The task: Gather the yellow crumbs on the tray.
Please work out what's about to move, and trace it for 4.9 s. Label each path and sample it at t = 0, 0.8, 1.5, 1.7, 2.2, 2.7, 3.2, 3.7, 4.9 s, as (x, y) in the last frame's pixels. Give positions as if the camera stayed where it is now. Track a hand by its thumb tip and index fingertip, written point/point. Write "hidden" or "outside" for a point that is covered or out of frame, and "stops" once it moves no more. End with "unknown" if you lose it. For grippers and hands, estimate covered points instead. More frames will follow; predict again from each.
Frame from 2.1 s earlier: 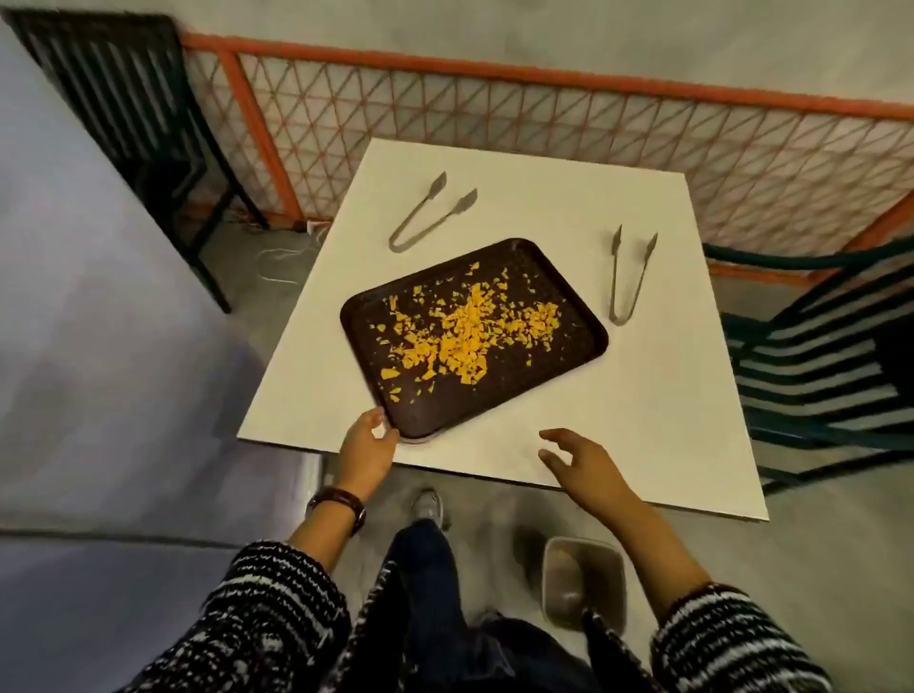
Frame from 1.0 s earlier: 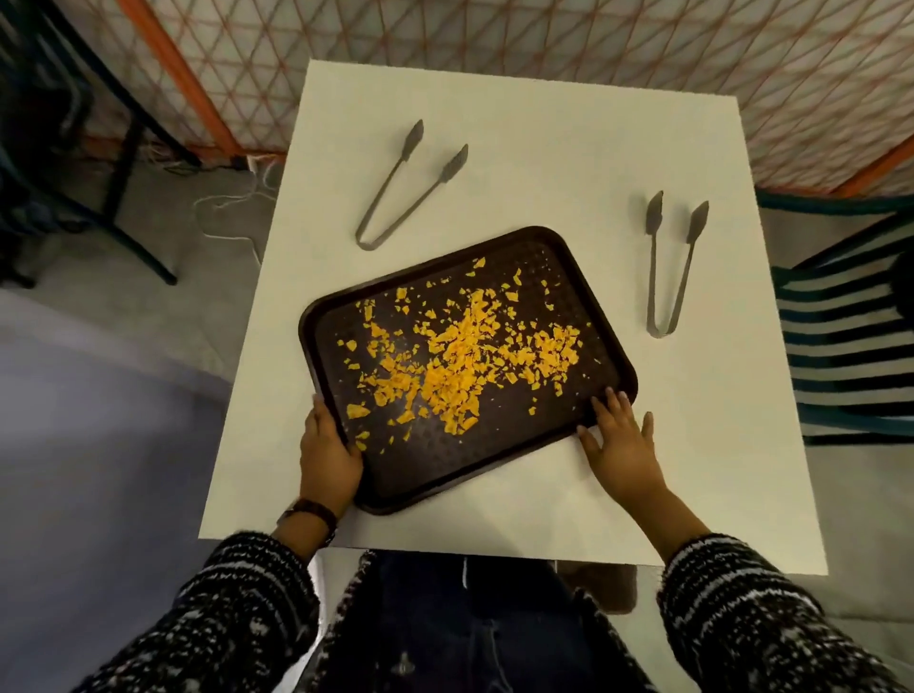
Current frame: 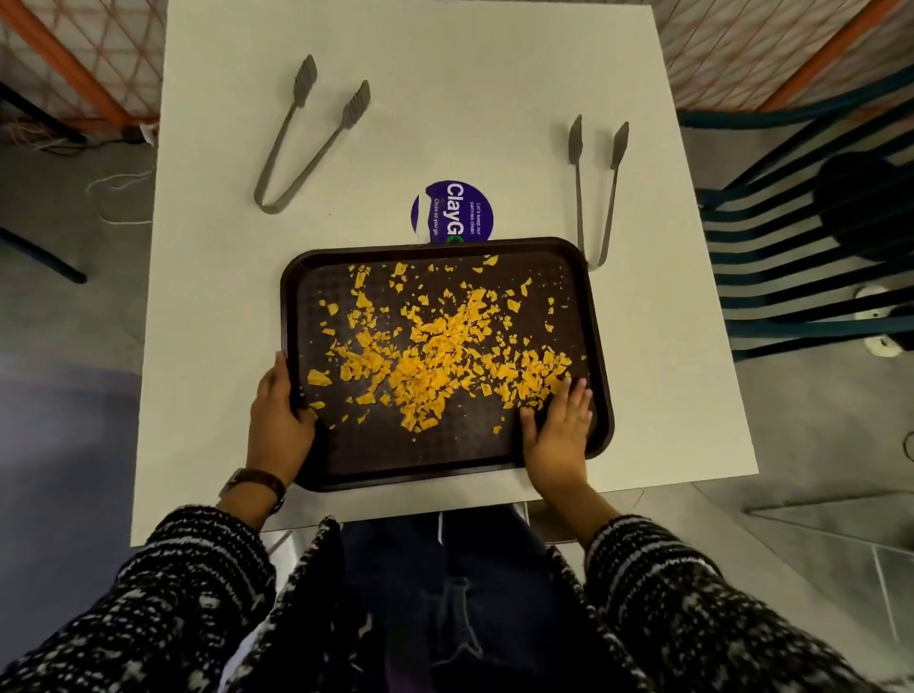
right hand: (523, 403)/(569, 378) (464, 428)/(507, 385) (484, 442)/(547, 419) (436, 445)/(488, 409) (519, 406)/(566, 373) (531, 386)/(573, 354) (496, 378)/(529, 336) (478, 380)/(506, 335) (467, 374)/(487, 326)

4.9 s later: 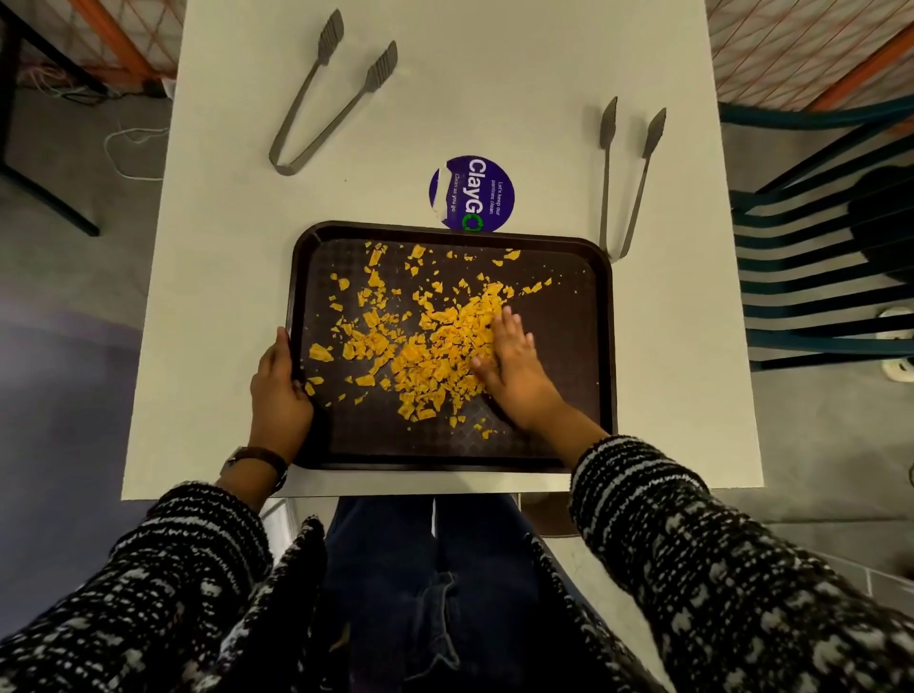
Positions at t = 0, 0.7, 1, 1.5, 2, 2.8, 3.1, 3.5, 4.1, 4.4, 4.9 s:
left hand: (291, 382)/(277, 327) (288, 385)/(276, 329) (287, 386)/(276, 328) (288, 382)/(277, 326) (288, 386)/(279, 328) (358, 395)/(319, 349) (400, 390)/(352, 349) (362, 370)/(315, 333) (367, 333)/(322, 294) (410, 353)/(379, 307) (373, 302)/(334, 265)
right hand: (473, 357)/(498, 310) (462, 335)/(481, 288) (533, 286)/(571, 260) (490, 286)/(516, 247) (472, 301)/(491, 259) (529, 375)/(541, 341) (526, 389)/(543, 349) stops

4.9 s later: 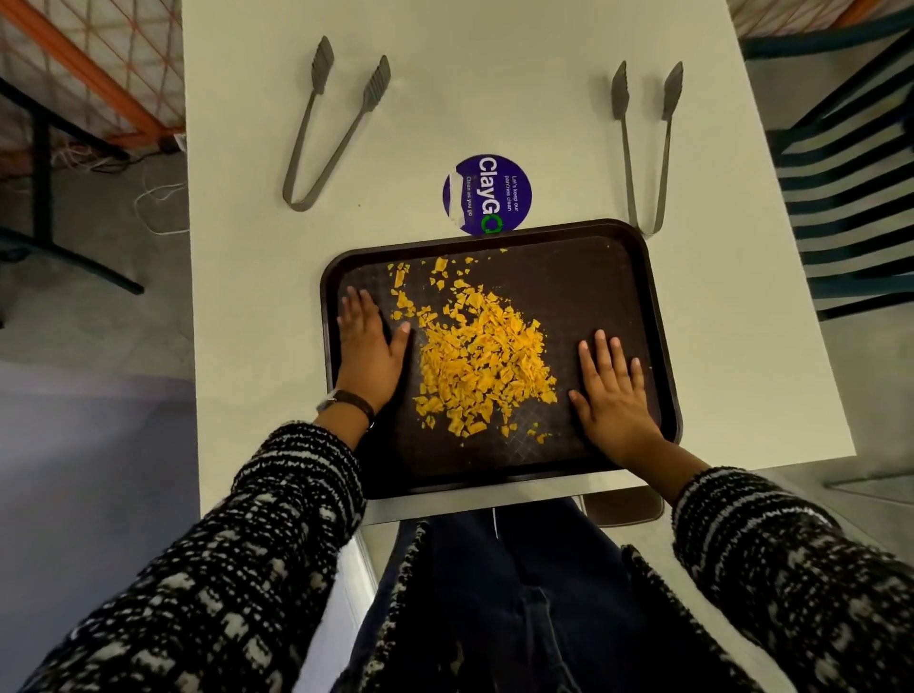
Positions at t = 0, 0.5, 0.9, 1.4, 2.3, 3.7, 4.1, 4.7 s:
left hand: (404, 322)/(360, 291) (437, 324)/(399, 284) (466, 315)/(439, 275) (420, 404)/(357, 380) (471, 428)/(451, 384) (489, 435)/(426, 336) (475, 436)/(409, 334) (485, 417)/(430, 315)
right hand: (574, 390)/(588, 342) (575, 391)/(588, 343) (575, 390)/(589, 343) (574, 389)/(589, 342) (574, 390)/(586, 344) (513, 457)/(518, 361) (494, 400)/(526, 314) (523, 409)/(549, 317)

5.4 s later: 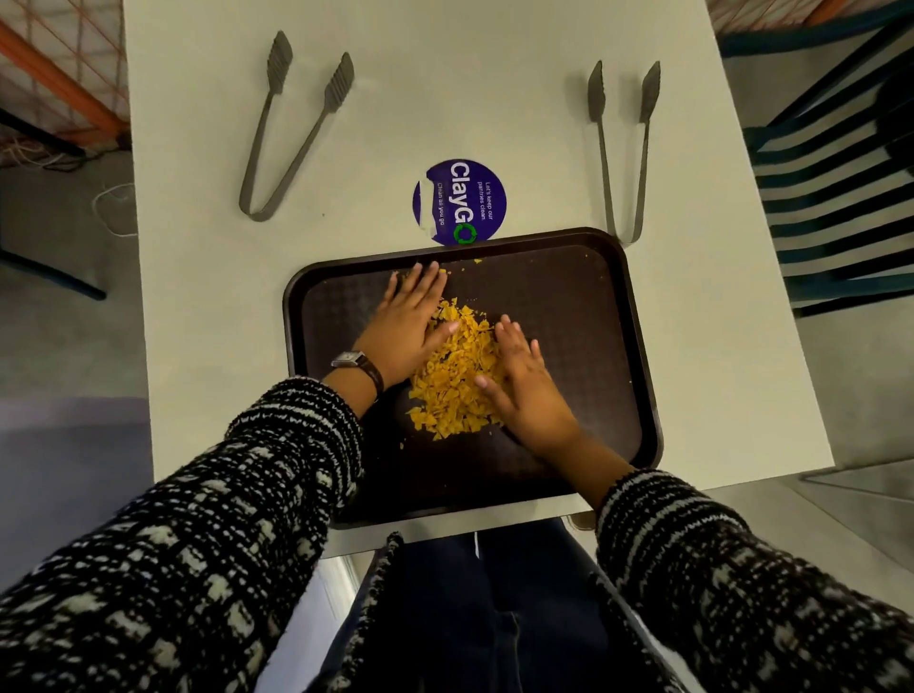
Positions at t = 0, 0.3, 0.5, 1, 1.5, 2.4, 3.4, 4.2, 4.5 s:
yellow crumbs: (457, 372) (472, 386) (462, 382) (464, 379) (466, 377) (453, 377) (448, 383) (461, 351) (456, 339)
left hand: (455, 320)/(440, 268) (461, 351)/(458, 305) (420, 335)/(419, 292) (428, 330)/(425, 291) (431, 312)/(421, 267) (406, 348)/(381, 310) (460, 454)/(408, 369) (461, 363)/(448, 316) (460, 356)/(454, 323)
right hand: (474, 374)/(498, 320) (459, 313)/(473, 263) (442, 317)/(452, 270) (435, 302)/(430, 265) (474, 284)/(468, 261) (474, 338)/(473, 305) (475, 363)/(481, 326) (456, 368)/(470, 332) (452, 356)/(460, 327)

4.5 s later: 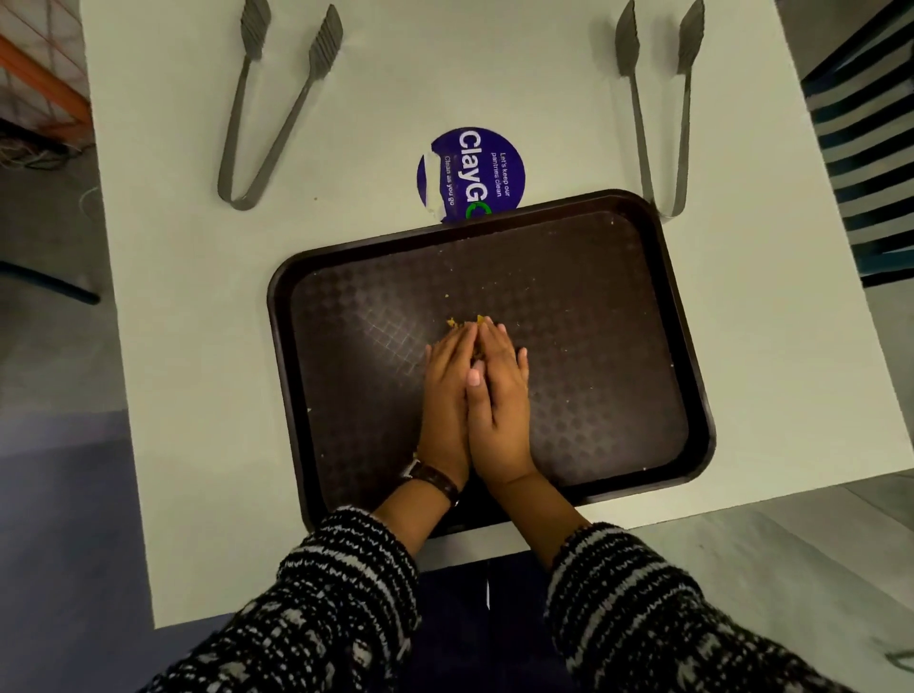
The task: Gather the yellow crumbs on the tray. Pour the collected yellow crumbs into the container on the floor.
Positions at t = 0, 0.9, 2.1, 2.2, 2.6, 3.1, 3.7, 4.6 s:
yellow crumbs: (473, 336) (520, 365) (688, 515) (677, 503) (468, 392) (468, 392) (468, 392) (457, 435)
left hand: (480, 356)/(470, 319) (516, 358)/(531, 331) (674, 493)/(683, 495) (662, 480)/(668, 485) (668, 480)/(671, 474) (826, 587)/(820, 554) (550, 486)/(539, 441) (424, 456)/(366, 403)
right hand: (472, 359)/(478, 323) (559, 352)/(536, 327) (682, 499)/(669, 492) (678, 485)/(660, 483) (708, 489)/(682, 480) (868, 563)/(834, 541) (714, 410)/(659, 386) (423, 403)/(406, 377)

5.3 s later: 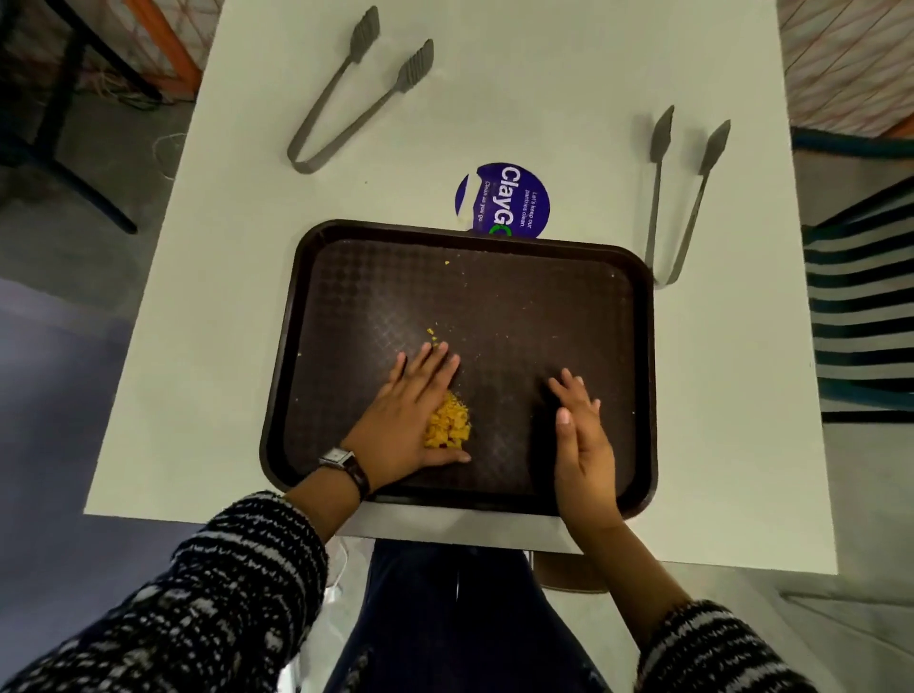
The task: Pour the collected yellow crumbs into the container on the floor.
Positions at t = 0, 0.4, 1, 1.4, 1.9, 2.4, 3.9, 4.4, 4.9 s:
yellow crumbs: (447, 421) (470, 405) (387, 395) (372, 388) (380, 388) (503, 444) (645, 599) stops
left hand: (473, 452)/(454, 351) (457, 397)/(471, 379) (372, 363)/(386, 351) (349, 352)/(376, 342) (374, 355)/(391, 338) (489, 410)/(511, 397) (638, 546)/(602, 521) (626, 528)/(622, 529) (641, 638)/(625, 612)
right hand: (562, 409)/(546, 380) (525, 419)/(542, 378) (382, 415)/(417, 343) (415, 390)/(404, 359) (446, 365)/(443, 345) (569, 429)/(564, 406) (635, 566)/(606, 555) (610, 556)/(595, 547) (780, 667)/(734, 627)

